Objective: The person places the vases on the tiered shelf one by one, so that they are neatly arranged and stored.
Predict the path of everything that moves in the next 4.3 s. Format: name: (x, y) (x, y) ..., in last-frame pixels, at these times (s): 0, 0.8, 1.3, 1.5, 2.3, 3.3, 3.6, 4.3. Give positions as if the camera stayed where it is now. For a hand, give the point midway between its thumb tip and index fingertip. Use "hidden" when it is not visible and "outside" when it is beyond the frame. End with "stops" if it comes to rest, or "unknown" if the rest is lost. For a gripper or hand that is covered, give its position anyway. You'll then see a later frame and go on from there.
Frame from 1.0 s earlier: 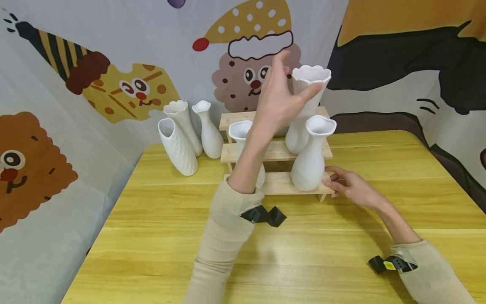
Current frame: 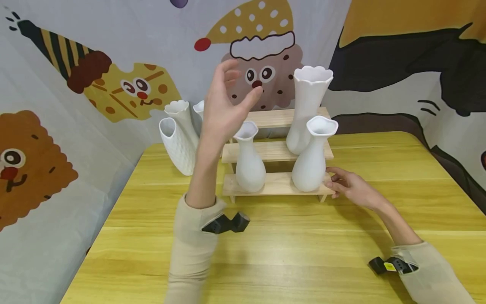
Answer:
white textured vase with slanted mouth: (179, 148) (179, 148) (179, 148) (179, 148) (179, 148) (179, 147) (179, 147) (178, 136)
left hand: (251, 75) (203, 99) (181, 117) (175, 123) (167, 134) (175, 135) (177, 136) (175, 122)

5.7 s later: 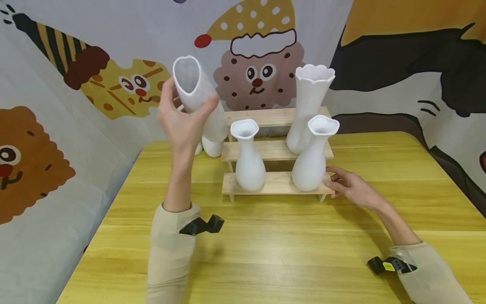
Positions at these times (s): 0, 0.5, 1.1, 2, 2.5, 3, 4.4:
white textured vase with slanted mouth: (202, 101) (220, 95) (238, 91) (250, 99) (250, 106) (252, 111) (250, 111)
left hand: (201, 84) (219, 79) (238, 79) (252, 85) (251, 95) (254, 101) (251, 98)

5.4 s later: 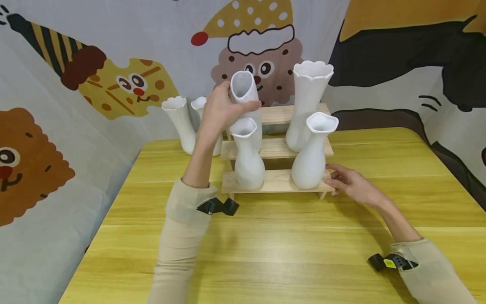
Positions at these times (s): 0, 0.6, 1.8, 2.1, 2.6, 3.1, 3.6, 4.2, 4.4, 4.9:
left hand: (249, 95) (245, 87) (199, 83) (182, 90) (169, 105) (164, 115) (168, 115) (172, 111) (173, 110) (178, 107)

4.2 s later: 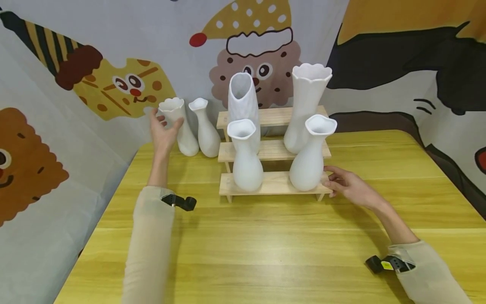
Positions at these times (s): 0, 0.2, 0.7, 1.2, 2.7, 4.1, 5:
tall white vase with scalloped rim: (181, 127) (181, 127) (180, 127) (179, 127) (168, 127) (169, 73) (204, 33)
left hand: (169, 112) (171, 111) (176, 108) (175, 108) (160, 104) (154, 46) outside

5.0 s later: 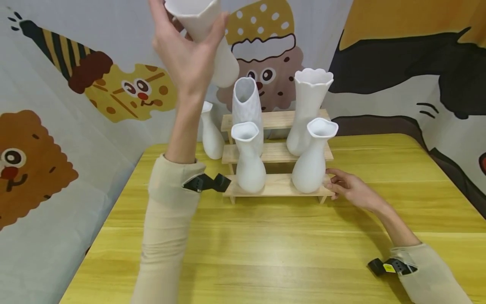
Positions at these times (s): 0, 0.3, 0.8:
tall white vase with scalloped rim: (210, 41) (223, 37) (244, 38)

